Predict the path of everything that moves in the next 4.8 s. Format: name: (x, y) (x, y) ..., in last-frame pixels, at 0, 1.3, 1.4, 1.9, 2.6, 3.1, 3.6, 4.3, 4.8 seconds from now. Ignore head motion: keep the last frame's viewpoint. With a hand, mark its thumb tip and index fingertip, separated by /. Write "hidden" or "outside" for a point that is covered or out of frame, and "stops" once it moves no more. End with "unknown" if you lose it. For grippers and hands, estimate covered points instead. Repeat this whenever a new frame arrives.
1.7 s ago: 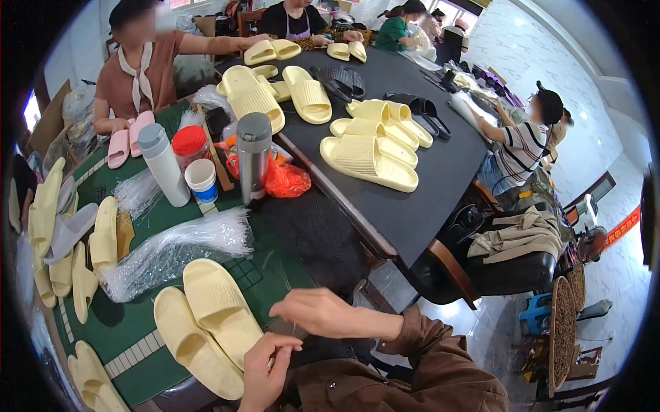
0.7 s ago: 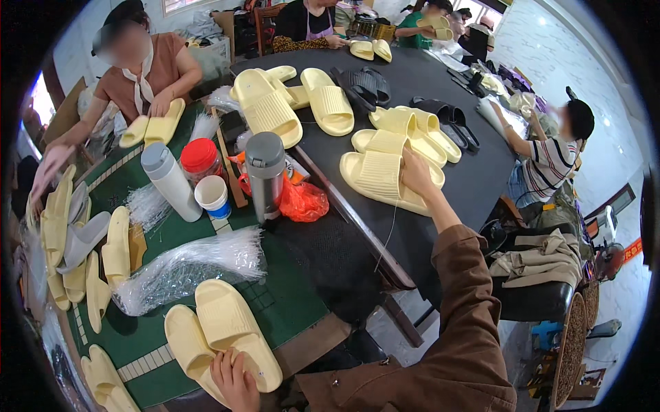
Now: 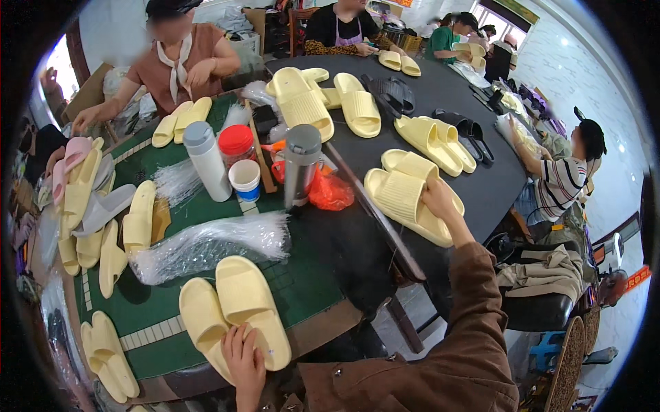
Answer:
pair of pale yellow slippers: (233, 314) (233, 314) (231, 322) (196, 331) (131, 344) stops
pair of pale yellow slippers: (410, 194) (296, 301) (297, 299) (301, 302) (238, 329) (242, 328) (257, 328) stops
thin clear plastic tag fastener: hidden hidden hidden hidden hidden (277, 294) (284, 282) (260, 339) (264, 371)
left hand: (257, 353)/(253, 335) (241, 360)/(222, 342) (244, 353)/(223, 333) (203, 351)/(189, 336) (170, 357)/(153, 343) (252, 345)/(218, 324) (258, 357)/(244, 335) (209, 355)/(207, 335) (220, 363)/(211, 355)
right hand: (423, 192)/(423, 185) (305, 296)/(310, 290) (306, 296)/(314, 290) (302, 301)/(317, 302) (245, 341)/(247, 334) (297, 322)/(282, 318) (278, 320)/(265, 311) (292, 335)/(284, 333) (296, 371)/(292, 370)

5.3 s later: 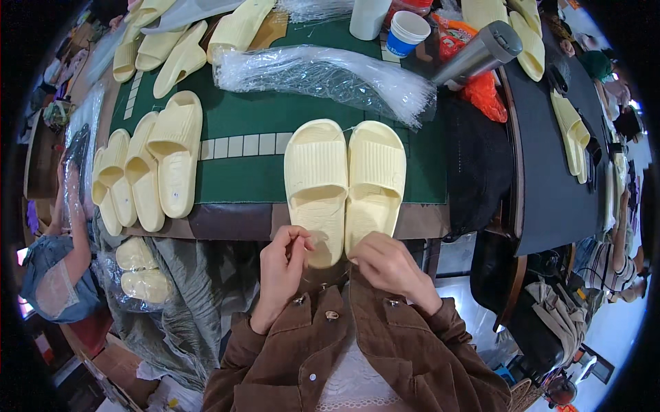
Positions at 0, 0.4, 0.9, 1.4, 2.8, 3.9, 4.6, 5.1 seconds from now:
thin clear plastic tag fastener: (332, 260) (335, 266) (345, 195) hidden (347, 123) (337, 116) (339, 116) (349, 111)
left hand: (300, 239)/(306, 236) (292, 257)/(298, 254) (353, 232)/(331, 189) (352, 206)/(337, 192) (357, 193)/(337, 193) (358, 196)/(338, 191) (335, 142)/(334, 122) (345, 122)/(344, 118)
right hand: (362, 259)/(358, 256) (374, 239)/(370, 234) (361, 207)/(354, 195) (362, 208)/(357, 193) (358, 122)/(358, 121) (347, 127)/(341, 116) (350, 114)/(346, 106) (361, 107)/(364, 94)

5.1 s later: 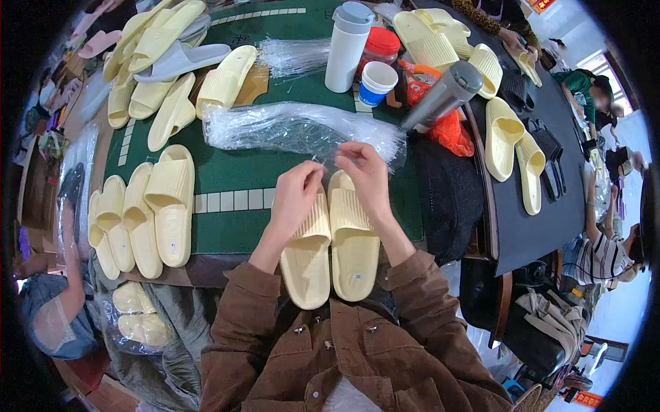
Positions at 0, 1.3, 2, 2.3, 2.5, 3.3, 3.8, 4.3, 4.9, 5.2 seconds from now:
pair of pale yellow slippers: (514, 149) (514, 149) (514, 149) (514, 149) (514, 149) (514, 149) (514, 149) (507, 144) (488, 210) (466, 226)
left hand: (325, 175)/(324, 171) (315, 174)/(318, 160) (320, 169)/(320, 168) (323, 171)/(323, 169) (324, 174)/(324, 170) (318, 176)/(321, 170) (310, 178)/(314, 171) (311, 178)/(314, 172) (326, 190)/(330, 184) (343, 276)/(346, 257)
right hand: (339, 160)/(341, 147) (344, 156)/(342, 155) (330, 166)/(325, 162) (334, 165)/(328, 159) (340, 161)/(334, 152) (353, 155)/(339, 156) (534, 175)/(525, 172) (504, 132)/(514, 147) (496, 208)/(497, 206) (469, 232)/(475, 219)

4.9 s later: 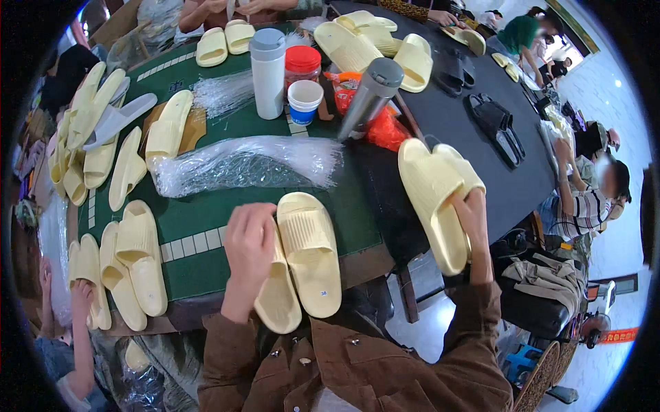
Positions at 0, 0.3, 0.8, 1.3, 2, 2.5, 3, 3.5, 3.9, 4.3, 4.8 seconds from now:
pair of pale yellow slippers: (291, 257) (285, 257) (247, 253) (142, 267) stops
pair of pale yellow slippers: (441, 198) (420, 220) (328, 249) (309, 250) (275, 255) (274, 253) (274, 253) (274, 253) (274, 253) (274, 253) (283, 256)
thin clear plastic tag fastener: hidden hidden hidden hidden hidden (461, 144) (334, 192) hidden hidden hidden hidden
left hand: (271, 218)/(273, 211) (310, 295)/(307, 276) (261, 278)/(253, 260) (149, 281)/(138, 266) (286, 253)/(275, 222) (282, 246)/(282, 220) (282, 246)/(280, 222) (282, 248)/(281, 222) (281, 247)/(281, 222) (282, 247)/(281, 222) (292, 254)/(290, 227)
right hand: (451, 194)/(453, 190) (428, 224)/(431, 210) (346, 254)/(344, 234) (313, 256)/(323, 250) (338, 249)/(336, 227) (475, 161)/(466, 129) (345, 192)/(342, 188) (340, 183)/(337, 180) (334, 181)/(333, 179) (332, 184)/(334, 180) (337, 183)/(340, 181)

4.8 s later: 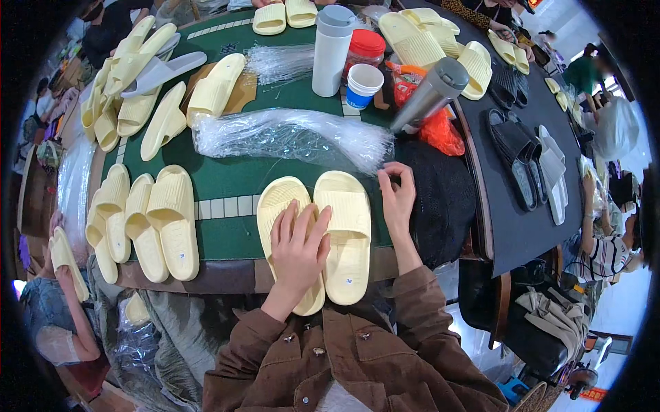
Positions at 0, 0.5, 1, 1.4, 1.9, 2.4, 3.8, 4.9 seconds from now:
thin clear plastic tag fastener: (379, 170) (308, 233) (322, 247) (310, 260) (306, 257) (323, 280) (319, 244) (325, 242)
left hand: (323, 236)/(328, 209) (292, 223)/(297, 202) (263, 248)/(279, 241) (283, 263)/(300, 243) (257, 267)/(274, 254) (300, 290)/(315, 281) (339, 263)/(310, 234) (329, 237)/(313, 246)
right hand: (381, 173)/(384, 172) (328, 261)/(337, 259) (400, 249)/(395, 250) (305, 299)/(291, 274) (328, 272)/(318, 253) (338, 264)/(333, 252) (339, 258)/(331, 234) (343, 191)/(339, 181)

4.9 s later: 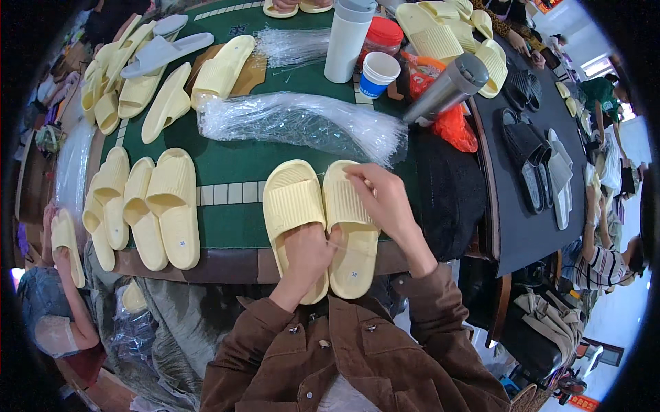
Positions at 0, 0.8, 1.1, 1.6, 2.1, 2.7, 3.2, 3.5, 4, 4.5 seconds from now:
thin clear plastic tag fastener: (332, 233) (310, 248) (303, 248) (316, 173) (317, 161) (317, 160) (316, 159) (318, 161) (316, 153) hidden
left hand: (336, 227)/(319, 236) (339, 228)/(320, 229) (338, 237)/(317, 227) (305, 169)/(303, 157) (315, 167)/(315, 164) (312, 164)/(313, 165) (314, 166)/(315, 166) (315, 168)/(315, 167) (307, 172)/(309, 147) (309, 173)/(313, 151)
right hand: (355, 181)/(350, 171) (329, 173)/(324, 168) (329, 164)/(325, 159) (326, 160)/(321, 159) (331, 162)/(322, 155) (328, 165)/(320, 156) (326, 166)/(319, 156) (326, 164)/(323, 157) (328, 161)/(326, 151) (394, 150)/(393, 150)

